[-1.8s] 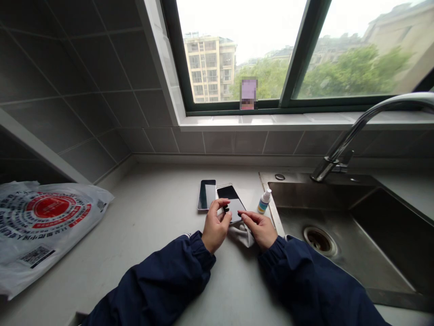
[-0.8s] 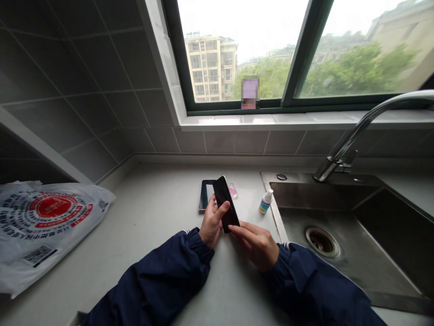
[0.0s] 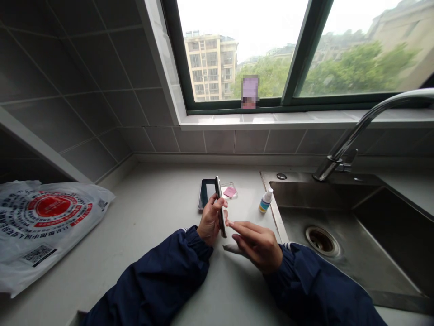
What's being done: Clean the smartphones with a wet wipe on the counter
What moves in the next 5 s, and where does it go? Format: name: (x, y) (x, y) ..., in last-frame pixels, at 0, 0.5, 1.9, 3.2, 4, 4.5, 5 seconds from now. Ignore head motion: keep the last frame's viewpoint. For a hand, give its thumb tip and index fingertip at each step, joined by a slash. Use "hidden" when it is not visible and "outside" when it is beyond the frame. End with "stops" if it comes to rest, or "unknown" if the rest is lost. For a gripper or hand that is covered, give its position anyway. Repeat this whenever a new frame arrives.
white-backed smartphone: (221, 206) (221, 215) (226, 223) (234, 232) (233, 231) (237, 236) (231, 229)
white wet wipe: (233, 248) (242, 221) (231, 217) (240, 204) (236, 208) (238, 206) (234, 214)
left hand: (222, 198)/(224, 195) (215, 196)/(232, 199) (220, 201)/(244, 208) (229, 206)/(250, 203) (226, 205)/(246, 204) (230, 209)/(247, 203) (223, 206)/(244, 208)
right hand: (237, 237)/(228, 224) (249, 214)/(248, 204) (236, 246)/(225, 237) (232, 236)/(237, 205) (231, 239)/(229, 211) (236, 230)/(235, 205) (231, 239)/(223, 218)

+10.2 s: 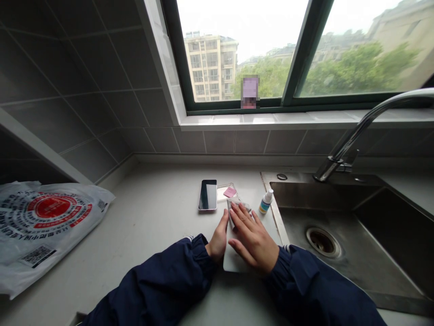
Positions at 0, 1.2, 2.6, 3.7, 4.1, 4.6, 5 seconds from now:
white-backed smartphone: (236, 237) (233, 235) (239, 242) (240, 243) (238, 240) (239, 246) (240, 252)
white wet wipe: (237, 211) (233, 213) (240, 210) (244, 211) (246, 208) (239, 211) (239, 214)
left hand: (228, 209)/(245, 204) (226, 209)/(245, 208) (232, 213)/(257, 218) (230, 216)/(263, 240) (226, 212)/(257, 253) unknown
right hand: (233, 239)/(230, 211) (233, 240)/(226, 219) (242, 227)/(240, 203) (249, 222)/(244, 203) (251, 221)/(246, 202) (248, 228)/(241, 206) (243, 231)/(232, 219)

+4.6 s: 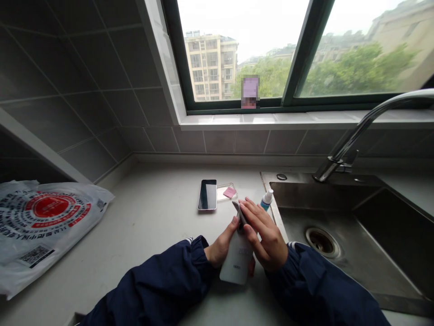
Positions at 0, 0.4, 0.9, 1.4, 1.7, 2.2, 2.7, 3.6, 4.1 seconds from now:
white-backed smartphone: (239, 246) (240, 252) (237, 242) (236, 235) (233, 231) (226, 224) (225, 222) (230, 227) (234, 236)
white wet wipe: (239, 211) (239, 213) (244, 207) (245, 204) (242, 207) (231, 219) (223, 229) (223, 229) (231, 214)
right hand: (248, 228)/(241, 205) (243, 231)/(232, 218) (251, 221)/(244, 203) (253, 217)/(247, 200) (246, 223)/(239, 204) (235, 248)/(224, 236) (232, 272)/(216, 252) (230, 262)/(217, 240) (231, 246)/(223, 222)

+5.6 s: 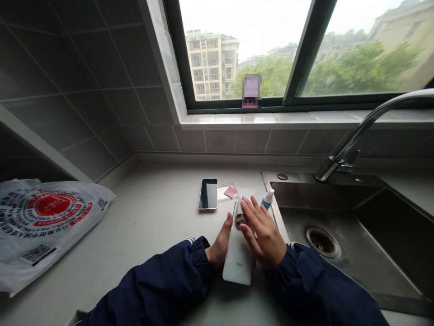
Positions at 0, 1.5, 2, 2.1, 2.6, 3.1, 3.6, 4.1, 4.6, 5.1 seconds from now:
white-backed smartphone: (239, 244) (238, 237) (229, 226) (227, 226) (224, 220) (227, 225) (236, 237) (224, 221) (222, 214) (230, 201)
white wet wipe: (241, 211) hidden (234, 220) (233, 224) (227, 229) (233, 222) (240, 207) (229, 225) (236, 220) (244, 231)
left hand: (231, 212)/(262, 222) (228, 208)/(247, 205) (216, 202)/(242, 202) (214, 201)/(240, 203) (209, 200)/(236, 203) (214, 200)/(242, 203) (229, 207)/(249, 204) (211, 199)/(236, 203) (207, 197)/(230, 197) (206, 194)/(223, 187)

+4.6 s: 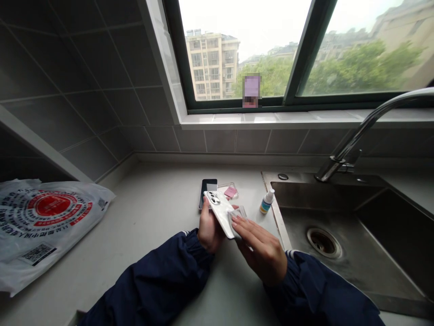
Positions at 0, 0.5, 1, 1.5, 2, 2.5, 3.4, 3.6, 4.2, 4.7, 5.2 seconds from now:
white-backed smartphone: (222, 214) (231, 200) (217, 207) (235, 231) (231, 225) (237, 240) (232, 225) (235, 232) (238, 237) (229, 222) (233, 227)
white wet wipe: (237, 220) (244, 231) (241, 237) (242, 215) (234, 212) (237, 208) (230, 220) (237, 210) (234, 212) (229, 225) (238, 214)
left hand: (207, 196)/(231, 197) (206, 193)/(223, 186) (200, 193)/(224, 193) (222, 200)/(250, 209) (219, 198)/(244, 201) (229, 206)/(248, 203) (217, 199)/(243, 205) (221, 202)/(244, 202) (223, 206)/(245, 207) (212, 198)/(242, 207) (218, 200)/(245, 202)
right hand: (242, 236)/(231, 223) (244, 220)/(242, 218) (246, 215)/(244, 226) (249, 227)/(247, 205) (238, 234)/(230, 218) (240, 230)/(238, 205) (231, 246)/(224, 222) (234, 237)/(231, 211) (232, 241)/(227, 216) (232, 247)/(223, 232) (238, 232)/(231, 218)

